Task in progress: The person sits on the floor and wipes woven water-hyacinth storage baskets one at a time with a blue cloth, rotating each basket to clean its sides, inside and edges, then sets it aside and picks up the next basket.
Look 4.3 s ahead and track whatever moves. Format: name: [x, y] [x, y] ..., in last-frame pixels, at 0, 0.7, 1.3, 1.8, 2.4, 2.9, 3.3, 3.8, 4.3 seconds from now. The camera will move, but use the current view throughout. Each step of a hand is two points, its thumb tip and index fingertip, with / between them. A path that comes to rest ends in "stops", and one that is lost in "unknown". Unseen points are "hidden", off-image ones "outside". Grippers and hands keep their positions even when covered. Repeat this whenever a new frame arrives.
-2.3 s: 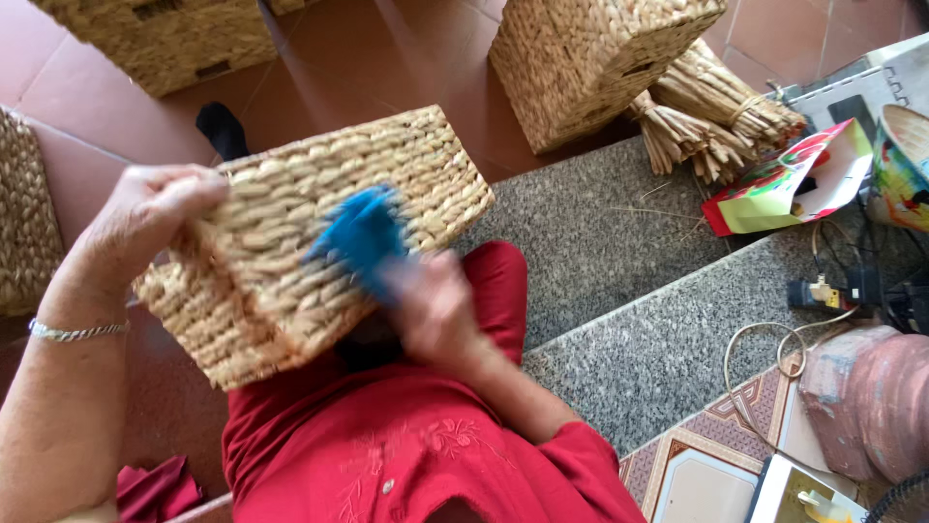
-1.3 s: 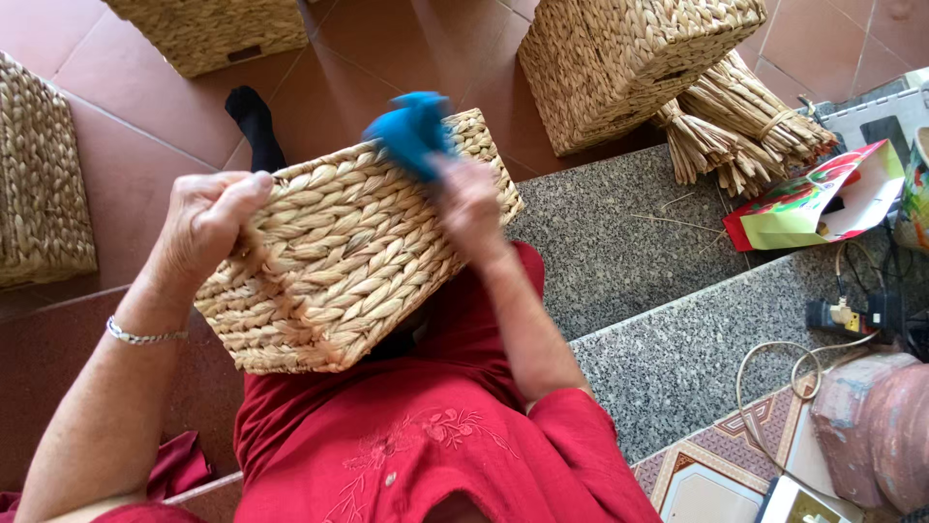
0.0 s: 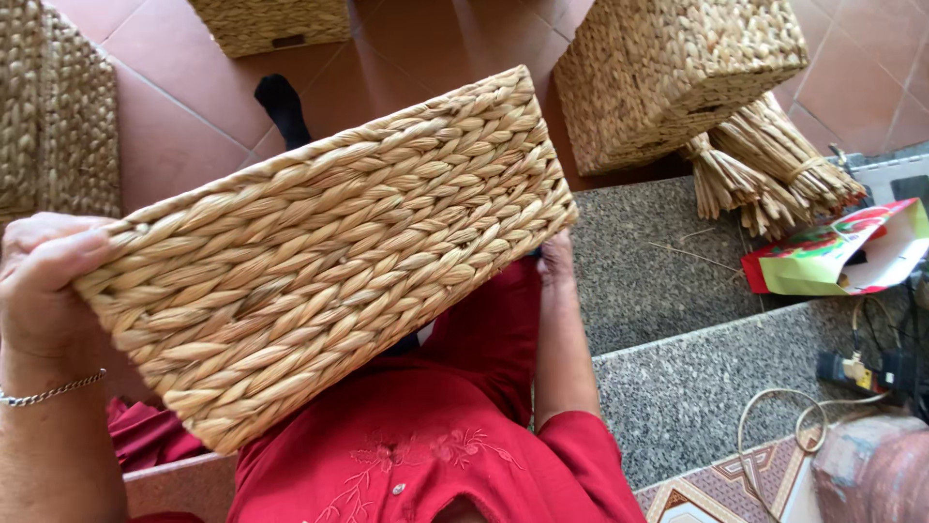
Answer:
rectangular woven basket: [331, 254] [305, 219] [299, 228] [290, 243] [294, 249] [309, 249] [309, 259] [296, 244] [302, 249]
blue cloth: [536, 254] [563, 195] [303, 304] [472, 235] [417, 258] [220, 337] [164, 124] [409, 117] [482, 204]
left hand: [100, 249]/[141, 246] [273, 266]/[234, 293] [316, 363]/[297, 362] [308, 340]/[294, 308] [268, 304]/[215, 245] [335, 371]/[304, 324] [323, 378]/[261, 309] [317, 371]/[265, 307] [287, 350]/[265, 311]
right hand: [545, 203]/[540, 184] [562, 192]/[562, 184] [365, 342]/[355, 320] [472, 259]/[474, 246] [437, 292]/[430, 273] [300, 352]/[268, 336] [228, 162]/[195, 131] [409, 135]/[412, 113] [473, 228]/[486, 226]

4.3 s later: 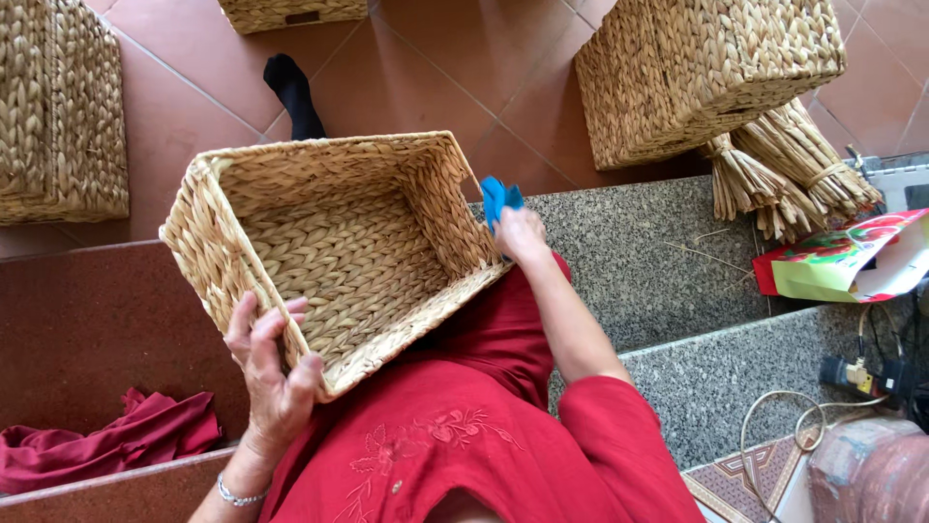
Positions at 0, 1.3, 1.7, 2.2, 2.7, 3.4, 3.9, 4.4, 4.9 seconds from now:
rectangular woven basket: [334, 254] [339, 247] [332, 248] [344, 239] [337, 252] stops
blue cloth: [501, 200] [352, 320] [481, 249] [257, 275] [291, 100] [491, 199] [432, 280] [436, 271] [496, 249]
left hand: [317, 355]/[295, 316] [273, 309]/[255, 261] [301, 309]/[244, 253] [353, 382]/[309, 297] [353, 372]/[271, 281] [341, 300]/[324, 248] [546, 512]/[610, 470] outside/[626, 472] outside
right hand: [491, 224]/[504, 222] [401, 353]/[383, 332] [483, 281]/[479, 263] [322, 309]/[291, 291] [336, 138]/[312, 102] [491, 222]/[502, 220] [469, 316]/[459, 293] [465, 316]/[455, 289] [499, 280]/[497, 266]

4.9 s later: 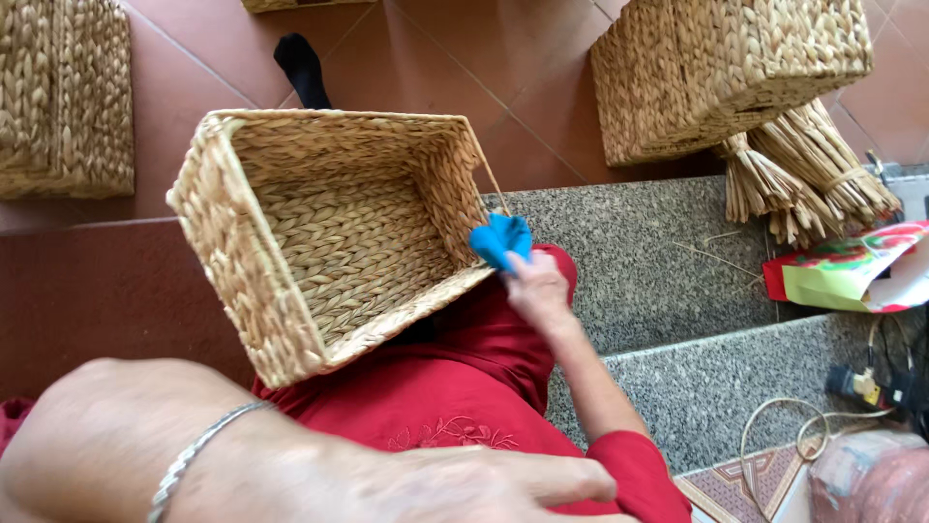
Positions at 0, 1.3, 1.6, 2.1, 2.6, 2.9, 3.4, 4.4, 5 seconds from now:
rectangular woven basket: [334, 240] [347, 226] [357, 217] [344, 216] [468, 222] [443, 191] [446, 190] stops
blue cloth: [501, 241] [505, 235] [370, 300] [540, 206] [418, 230] [609, 172] [526, 131] [554, 159] [616, 174]
left hand: outside [362, 352]/[338, 355] [361, 344]/[336, 344] [359, 209]/[317, 243] [375, 136]/[364, 169] [360, 98]/[354, 125] [361, 101]/[355, 126] [379, 109]/[373, 129] [385, 121]/[377, 134]
right hand: [503, 273]/[502, 258] [504, 260]/[501, 244] [421, 336]/[406, 316] [534, 238]/[548, 222] [463, 275]/[454, 248] [574, 200]/[592, 185] [539, 195]/[531, 161] [535, 212]/[542, 193] [579, 202]/[596, 188]

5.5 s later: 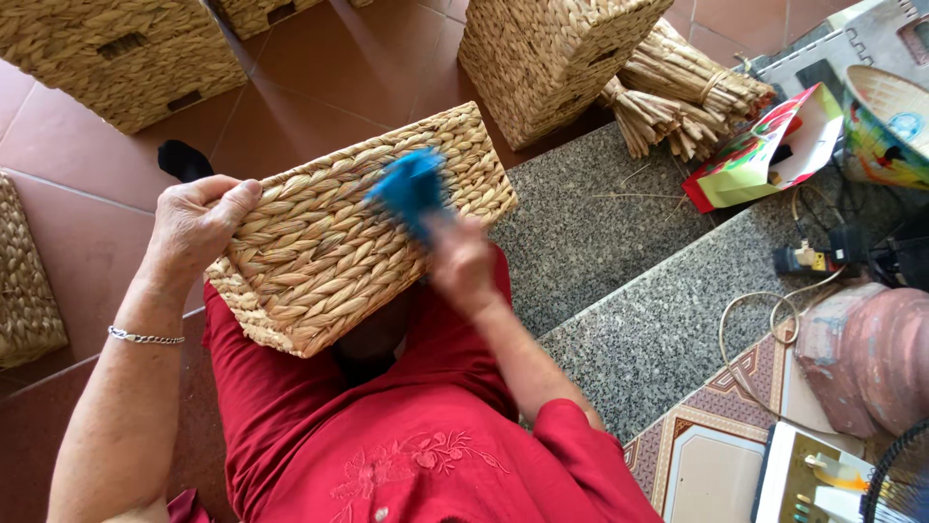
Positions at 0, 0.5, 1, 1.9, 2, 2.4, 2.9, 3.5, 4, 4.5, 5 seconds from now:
rectangular woven basket: [356, 230] [363, 228] [352, 239] [366, 227] [366, 232] [357, 234] [356, 237] [346, 230] [249, 218] [109, 264] [96, 279]
blue cloth: [411, 192] [297, 292] [484, 140] [315, 250] [288, 295] [495, 179] [438, 202] [319, 272] [464, 164] [295, 270] [202, 238]
left hand: [255, 188]/[257, 194] [264, 192]/[262, 207] [255, 204]/[263, 211] [252, 191]/[259, 206] [250, 193]/[257, 209] [254, 185]/[258, 206] [259, 205]/[265, 228] [271, 233]/[275, 259] [37, 369]/[82, 415] outside outside
right hand: [439, 239]/[429, 217] [367, 317]/[346, 295] [461, 182]/[474, 167] [378, 296]/[363, 279] [363, 319]/[338, 303] [479, 218]/[487, 199] [451, 249]/[451, 224] [382, 299]/[357, 284] [458, 175]/[457, 171] [271, 248]/[265, 255] [227, 229]/[207, 239]

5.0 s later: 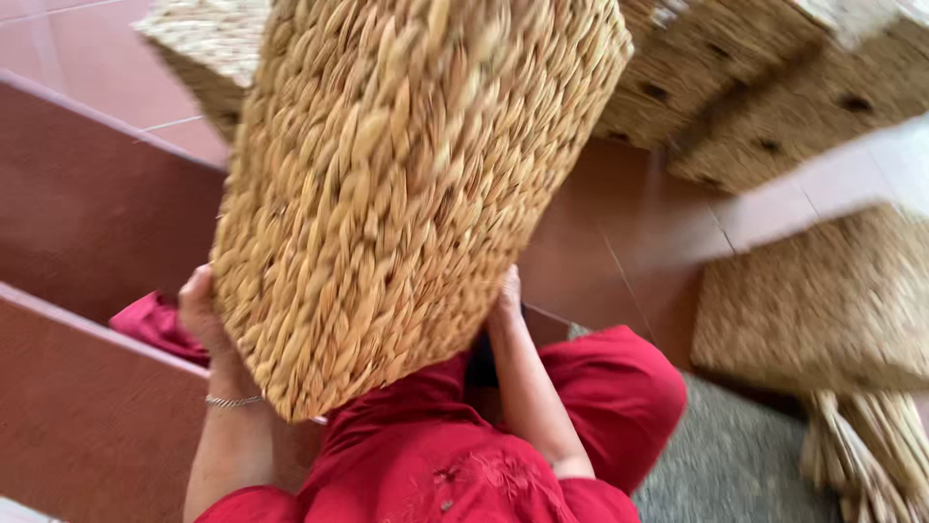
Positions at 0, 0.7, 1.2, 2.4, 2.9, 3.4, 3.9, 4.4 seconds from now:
rectangular woven basket: [414, 196] [317, 44] [281, 39] [197, 14] [197, 14] hidden hidden hidden
blue cloth: [483, 230] [454, 113] [393, 29] [403, 91] [457, 134] [565, 174] [620, 237] [640, 273]
left hand: [196, 261]/[226, 255] [106, 39]/[141, 6] unknown
right hand: [505, 240]/[479, 230] [465, 63]/[442, 63] outside/[380, 13] [415, 116]/[417, 71] [466, 195]/[479, 139] [559, 217]/[575, 191] [618, 260]/[631, 248] [636, 277]/[633, 279]

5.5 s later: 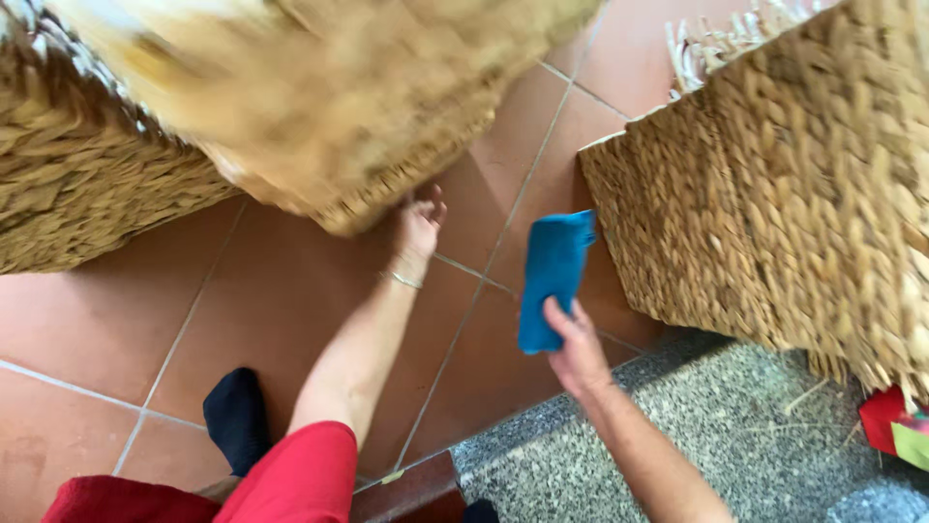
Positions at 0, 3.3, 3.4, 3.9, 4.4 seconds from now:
blue cloth: [555, 279] outside outside [614, 396] [485, 269]
rectangular woven basket: [312, 51] outside outside outside [343, 427]
stack of woven baskets: [370, 160] hidden hidden outside outside
left hand: [430, 196]/[410, 167] outside outside outside [175, 467]/[126, 434]

